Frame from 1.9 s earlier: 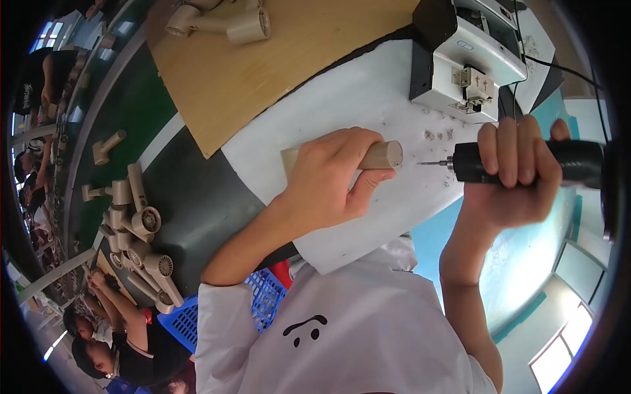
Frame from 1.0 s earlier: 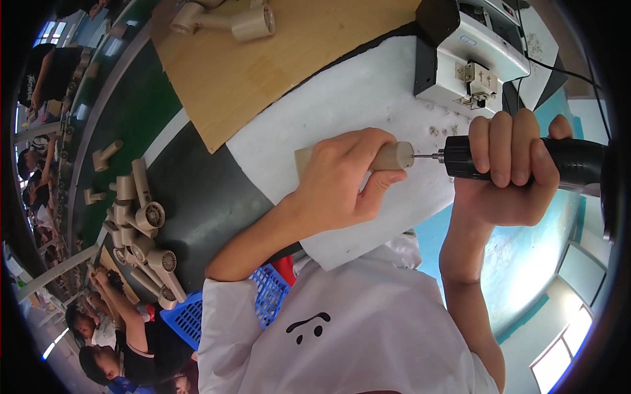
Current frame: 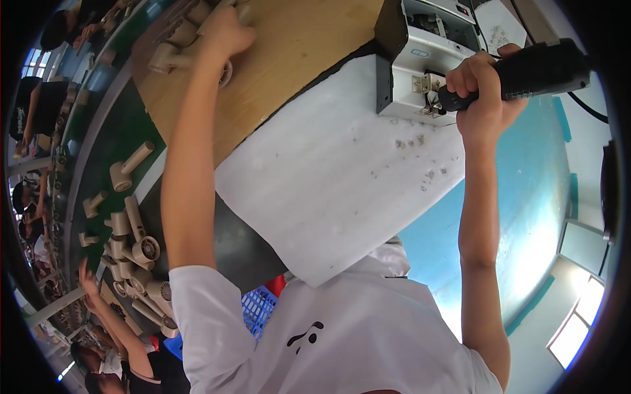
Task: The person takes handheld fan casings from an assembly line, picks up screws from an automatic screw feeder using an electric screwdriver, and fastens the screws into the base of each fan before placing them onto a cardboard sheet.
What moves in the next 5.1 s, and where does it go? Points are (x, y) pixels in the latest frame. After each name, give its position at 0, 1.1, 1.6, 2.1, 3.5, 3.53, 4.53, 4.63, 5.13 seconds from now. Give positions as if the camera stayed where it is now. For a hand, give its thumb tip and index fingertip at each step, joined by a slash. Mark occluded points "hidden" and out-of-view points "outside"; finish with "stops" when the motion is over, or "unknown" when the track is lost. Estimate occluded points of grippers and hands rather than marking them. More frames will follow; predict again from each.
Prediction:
black electric screwdriver: (515, 76) (459, 175) (510, 79) (509, 93) (469, 178) (468, 178) (503, 67) (503, 67) (468, 170)
beige handheld fan: (221, 65) (302, 192) (297, 193) (294, 195) (283, 206) (282, 206) (108, 143) stops
beige handheld fan: (170, 59) (170, 59) (170, 59) (170, 59) (170, 59) (170, 59) (185, 60) (186, 70) (289, 186)
left hand: (253, 27)/(235, 18) (358, 195)/(353, 177) (351, 198)/(339, 179) (349, 193)/(340, 179) (356, 198)/(347, 184) (356, 198)/(347, 183) (185, 70)/(184, 53) (202, 77)/(197, 61) (338, 188)/(327, 171)
right hand: (474, 60)/(494, 47) (485, 169)/(511, 138) (471, 59)/(497, 49) (483, 67)/(503, 64) (482, 167)/(513, 133) (481, 167)/(513, 134) (461, 57)/(480, 46) (463, 58)/(480, 48) (497, 164)/(521, 134)

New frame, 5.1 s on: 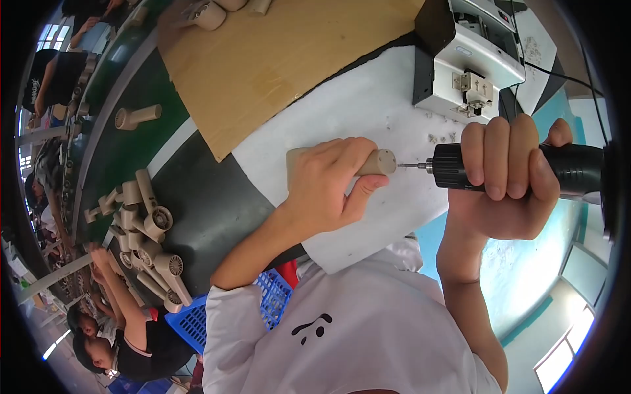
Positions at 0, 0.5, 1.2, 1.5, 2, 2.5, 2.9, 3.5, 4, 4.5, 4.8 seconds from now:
black electric screwdriver: (518, 169) (498, 154) (533, 78) (516, 146) (497, 139) (540, 105) (526, 65) (502, 145) (502, 111) (553, 182) (546, 170)
beige handheld fan: (338, 165) (341, 161) (348, 147) (341, 152) (336, 150) (344, 136) (353, 136) (334, 151) (269, 131) (101, 133) (101, 133)
left hand: (382, 173)/(372, 154) (390, 176)/(378, 158) (385, 168)/(368, 154) (385, 172)/(370, 156) (391, 172)/(374, 155) (383, 165)/(368, 148) (384, 168)/(371, 151) (391, 174)/(373, 154) (331, 135)/(315, 124) (201, 12)/(188, 7) outside
right hand: (541, 168)/(565, 144) (514, 147)/(538, 118) (504, 57)/(520, 56) (522, 127)/(547, 94) (506, 126)/(534, 88) (528, 83)/(549, 77) (496, 48)/(512, 50) (515, 136)/(537, 102) (506, 114)/(512, 50) (548, 185)/(566, 133) (539, 177)/(547, 129)

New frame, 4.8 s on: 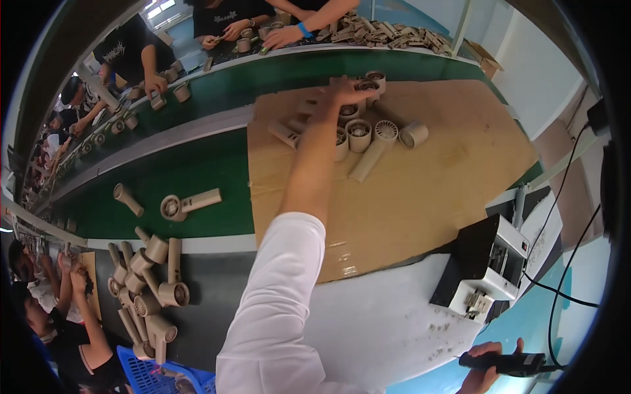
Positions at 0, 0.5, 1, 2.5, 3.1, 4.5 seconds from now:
black electric screwdriver: (504, 363) (495, 364) (484, 377) (541, 314) (514, 332) (530, 306)
beige handheld fan: hidden hidden hidden (390, 382) (378, 350) (380, 348)
beige handheld fan: hidden (338, 226) (345, 271) stops
beige handheld fan: hidden (369, 219) (365, 253) stops
beige handheld fan: hidden (414, 180) (401, 255) stops
beige handheld fan: (371, 81) (371, 81) (407, 123) (398, 212) stops
beige handheld fan: (379, 144) (413, 209) (418, 249) stops
left hand: (381, 97)/(368, 78) (403, 197)/(399, 163) (438, 131)/(419, 117) (357, 352)/(363, 337) (398, 358)/(404, 343) (394, 353)/(398, 340)
right hand: (495, 370)/(520, 335) (486, 367)/(511, 334) (475, 379)/(501, 349) (551, 339)/(546, 277) (538, 346)/(529, 309) (544, 325)/(530, 282)

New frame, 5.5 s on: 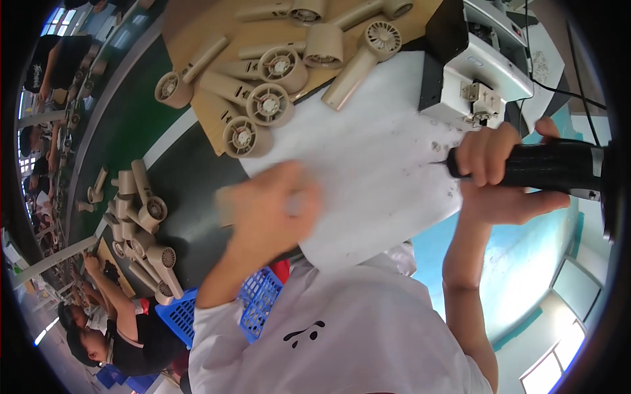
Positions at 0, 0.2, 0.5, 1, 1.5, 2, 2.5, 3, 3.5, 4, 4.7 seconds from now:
black electric screwdriver: (527, 164) (558, 140) (556, 113) (557, 121) (531, 95) (500, 178) (554, 171) (546, 108) (543, 103) (526, 153) (495, 165)
beige handheld fan: (264, 202) (156, 174) (169, 171) stops
beige handheld fan: (240, 131) (240, 131) (240, 131) (234, 150) (315, 160) (338, 172) (328, 173) (333, 173) stops
left hand: (304, 184)/(296, 174) (176, 143)/(175, 148) (214, 90)/(199, 102) (201, 114)/(214, 99) (346, 156)/(332, 132) (388, 189)/(381, 163) (379, 187)/(370, 159) (383, 184)/(372, 161) (380, 186)/(375, 161) stops
right hand: (569, 211)/(544, 112) (591, 189)/(573, 104) (587, 155)/(548, 68) (588, 174)/(561, 79) (574, 129)/(528, 66) (568, 230)/(557, 122) unknown

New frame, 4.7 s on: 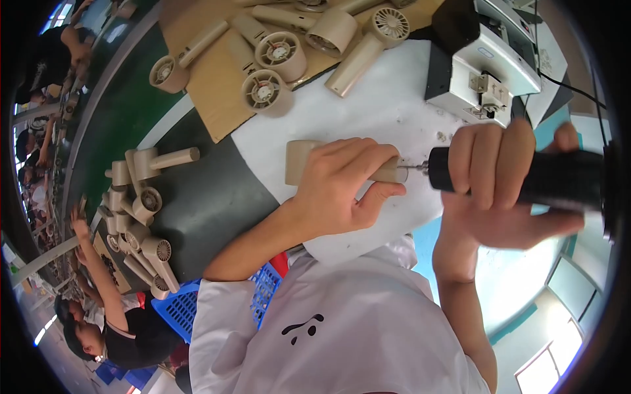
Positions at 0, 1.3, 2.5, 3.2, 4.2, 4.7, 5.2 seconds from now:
black electric screwdriver: (518, 175) (524, 174) (555, 168) (550, 116) (536, 162) (579, 122) (558, 96)
beige handheld fan: (343, 165) (348, 174) (348, 181) (339, 168) (215, 166) (157, 156) (157, 156)
beige handheld fan: (180, 64) (180, 64) (180, 64) (180, 64) (180, 64) (172, 54) (209, 108)
left hand: (393, 181)/(391, 157) (395, 177)/(389, 154) (387, 176)/(380, 152) (388, 173)/(377, 147) (274, 134)/(263, 125) (198, 41)/(195, 24) (223, 96)/(223, 77)
right hand: (577, 242)/(579, 132) (577, 226)/(571, 145) (586, 228)/(588, 135) (596, 163)/(566, 90) (579, 213)/(555, 125) (600, 174)/(574, 85) (588, 133)/(543, 67)

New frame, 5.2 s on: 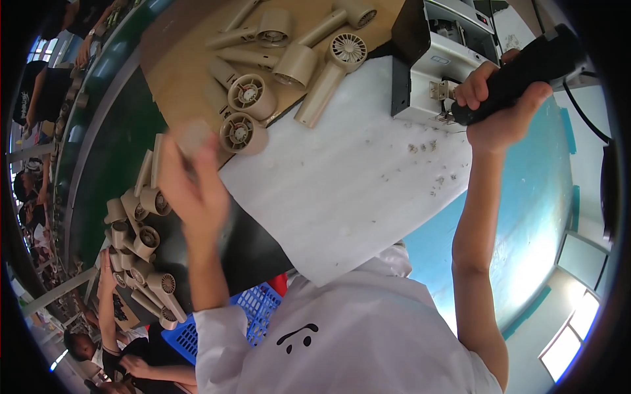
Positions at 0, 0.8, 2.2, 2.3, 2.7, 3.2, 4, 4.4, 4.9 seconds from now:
black electric screwdriver: (518, 77) (460, 206) (478, 193) (469, 195) (460, 196) (528, 94) (495, 203) (475, 199) (537, 119)
beige handheld fan: (189, 153) (297, 212) (290, 214) (289, 214) (288, 216) (165, 175) stops
beige handheld fan: (236, 124) (236, 124) (236, 124) (236, 124) (236, 124) (236, 124) (319, 190) (321, 193) (309, 184)
left hand: (201, 140)/(200, 123) (364, 214)/(348, 191) (355, 209)/(341, 189) (355, 207)/(342, 189) (348, 209)/(341, 193) (199, 86)/(188, 100) (362, 200)/(351, 175) (368, 209)/(358, 183) (354, 192)/(344, 171)
right hand: (556, 104)/(499, 52) (540, 260)/(513, 173) (547, 239)/(524, 165) (540, 238)/(511, 163) (532, 243)/(495, 171) (569, 141)/(524, 66) (561, 255)/(546, 174) (541, 259)/(522, 175) (579, 175)/(549, 90)

